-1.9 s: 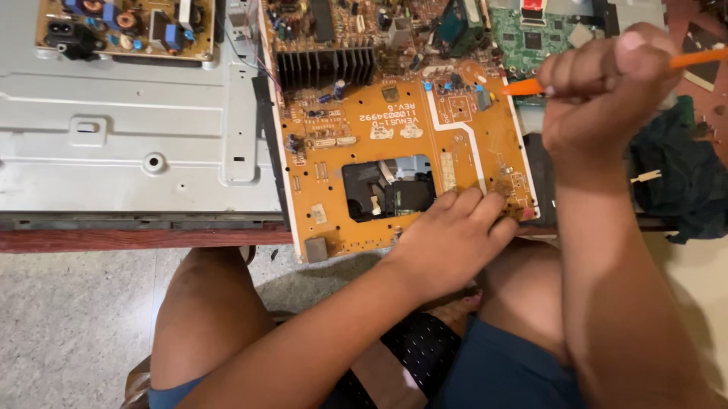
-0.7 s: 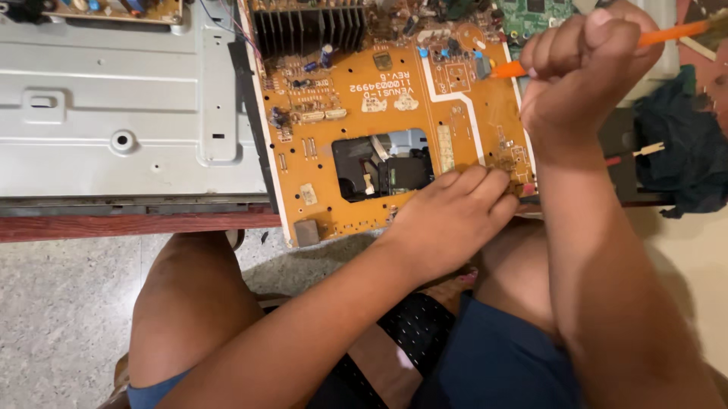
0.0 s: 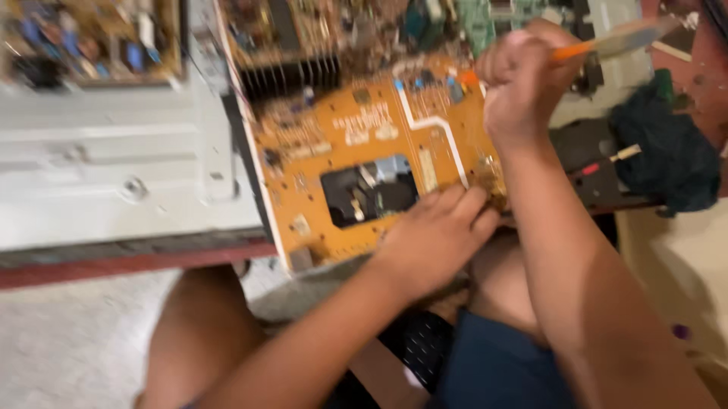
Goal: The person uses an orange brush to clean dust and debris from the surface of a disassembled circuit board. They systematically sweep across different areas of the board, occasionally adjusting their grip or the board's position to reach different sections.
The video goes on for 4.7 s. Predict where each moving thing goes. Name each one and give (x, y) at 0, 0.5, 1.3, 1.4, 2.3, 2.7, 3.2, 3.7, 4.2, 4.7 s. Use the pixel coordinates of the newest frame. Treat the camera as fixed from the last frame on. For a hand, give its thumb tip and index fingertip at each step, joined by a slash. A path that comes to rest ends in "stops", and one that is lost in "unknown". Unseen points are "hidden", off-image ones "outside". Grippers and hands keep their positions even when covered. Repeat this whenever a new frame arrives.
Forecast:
orange brush: (569, 52) (637, 36) (629, 44) (573, 39) (544, 30) (499, 58) (497, 70) (480, 73) (467, 90) (511, 67)
left hand: (471, 241)/(483, 223) (473, 234)/(487, 216) (473, 236)/(484, 218) (471, 236)/(479, 221) (476, 237)/(495, 214) (469, 244)/(481, 225) (476, 242)/(487, 229) (470, 247)/(483, 229) (468, 247)/(482, 226) (462, 251)/(474, 228)
right hand: (538, 27)/(541, 63) (556, 30)/(540, 62) (554, 25)/(557, 63) (538, 29)/(551, 67) (505, 25)/(509, 50) (447, 55)/(462, 90) (440, 60)/(462, 100) (425, 54)/(436, 106) (414, 74)/(433, 120) (471, 74)/(484, 93)

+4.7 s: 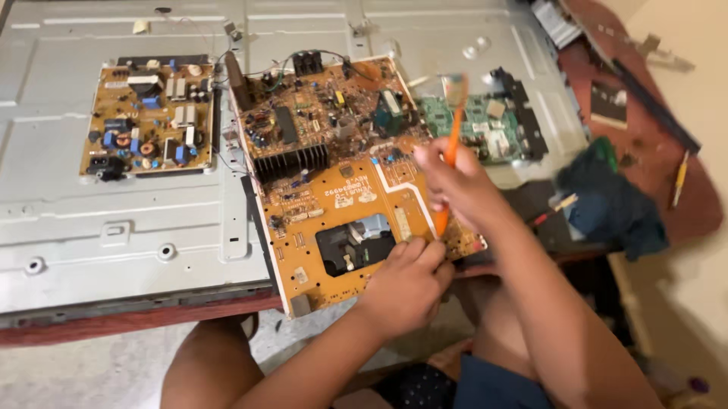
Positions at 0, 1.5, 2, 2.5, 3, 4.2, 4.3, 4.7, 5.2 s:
orange brush: (452, 150) (457, 195) (453, 200) (460, 200) (457, 199) (449, 183) (449, 180) (461, 198) (459, 190)
right hand: (423, 156)/(436, 169) (466, 219)/(470, 220) (460, 224)/(465, 228) (467, 224)/(467, 216) (462, 227)/(461, 217) (443, 204)/(451, 194) (446, 205)/(455, 195) (462, 217)/(470, 208) (459, 204)/(462, 194)

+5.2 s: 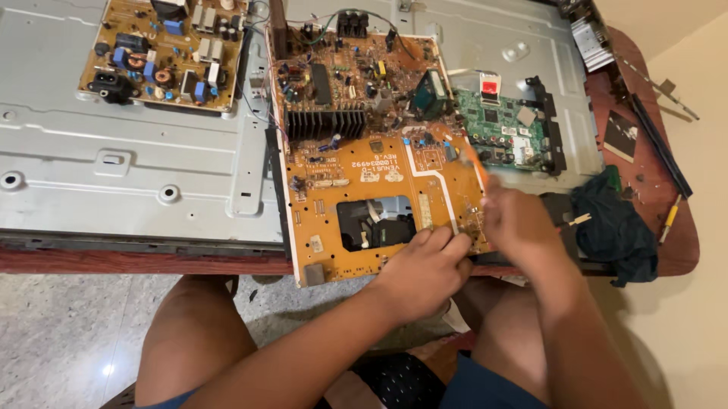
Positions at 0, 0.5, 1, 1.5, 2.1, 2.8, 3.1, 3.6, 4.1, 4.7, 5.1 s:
orange brush: (487, 186) (480, 183) (481, 176) (485, 178) (483, 178) (486, 175) (484, 179) (485, 181) (488, 188) (542, 214) (539, 205)
right hand: (486, 200)/(488, 191) (478, 198)/(481, 188) (476, 193)/(480, 184) (479, 192)/(481, 181) (477, 194)/(482, 175) (485, 191)/(487, 173) (483, 195)/(487, 179) (483, 194)/(486, 170) (492, 195)/(487, 176) (547, 235)/(531, 208) (545, 230)/(526, 206)

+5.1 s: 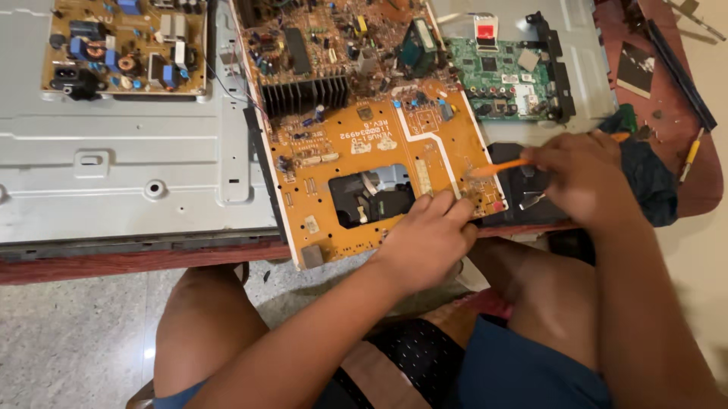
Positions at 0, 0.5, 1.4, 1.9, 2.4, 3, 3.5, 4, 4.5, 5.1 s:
orange brush: (544, 155) (607, 124) (593, 129) (601, 132) (573, 117) (587, 129) (594, 125) (586, 121) (568, 126) (601, 127)
left hand: (453, 254)/(464, 237) (452, 251)/(461, 234) (456, 231)/(469, 188) (455, 218)/(455, 162) (457, 217)/(461, 158) (460, 222)/(460, 163) (461, 219)/(459, 163) (456, 218)/(458, 169) (456, 221)/(459, 174) (463, 226)/(462, 182)
right hand: (553, 181)/(530, 156) (583, 146)/(607, 130) (533, 150)/(564, 162) (535, 150)/(567, 160) (516, 144)/(546, 150) (523, 151)/(553, 159) (523, 145)/(556, 156) (522, 141)/(552, 157) (507, 149)/(537, 158) (541, 135)/(562, 152)

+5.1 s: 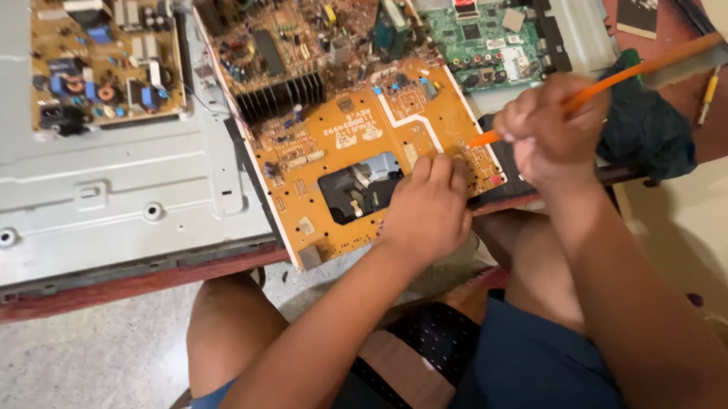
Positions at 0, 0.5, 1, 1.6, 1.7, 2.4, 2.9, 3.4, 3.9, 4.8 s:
orange brush: (594, 91) (589, 81) (572, 80) (600, 74) (596, 73) (576, 73) (567, 81) (569, 86) (561, 101) (619, 90)
left hand: (463, 212)/(457, 167) (462, 212)/(453, 155) (460, 209)/(451, 156) (460, 208)/(451, 151) (457, 208)/(449, 151) (463, 209)/(454, 142) (457, 207)/(452, 151) (458, 205)/(452, 152) (459, 206)/(454, 150) (459, 168)/(469, 157)
right hand: (531, 108)/(555, 123) (534, 91)/(558, 113) (546, 78)/(568, 97) (584, 61)/(594, 90) (586, 60)/(600, 88) (545, 70)/(565, 91) (538, 87)/(560, 101) (535, 88)/(556, 104) (519, 114)/(543, 127) (584, 82)/(604, 81)

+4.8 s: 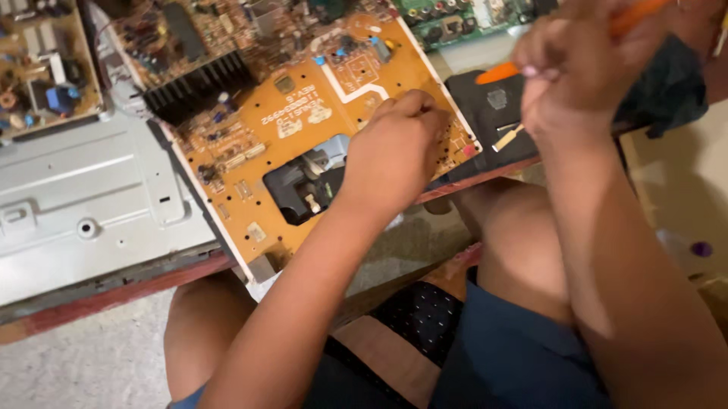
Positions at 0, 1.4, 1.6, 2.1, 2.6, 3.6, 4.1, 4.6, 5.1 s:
orange brush: (614, 25) (582, 11) (577, 10) (591, 16) (584, 14) (537, 25) (520, 26) (525, 22) (534, 17)
small electronic component: hidden (409, 66) (406, 58) (399, 57) (378, 53) (375, 46) (371, 52) (373, 55) (376, 58)
left hand: (430, 140)/(442, 126) (395, 62)/(406, 56) (388, 58)/(401, 51) (386, 65)/(390, 46) (370, 59)/(379, 51) (366, 51)/(377, 25) (358, 50)/(382, 39) (378, 59)/(381, 28) (385, 67)/(389, 40)
right hand: (569, 19)/(595, 15) (524, 29)/(557, 55) (522, 28)/(554, 55) (542, 20)/(569, 51) (538, 21)/(565, 48) (486, 44)/(515, 69) (473, 42)/(504, 64) (480, 31)/(512, 53) (485, 41)/(516, 60)

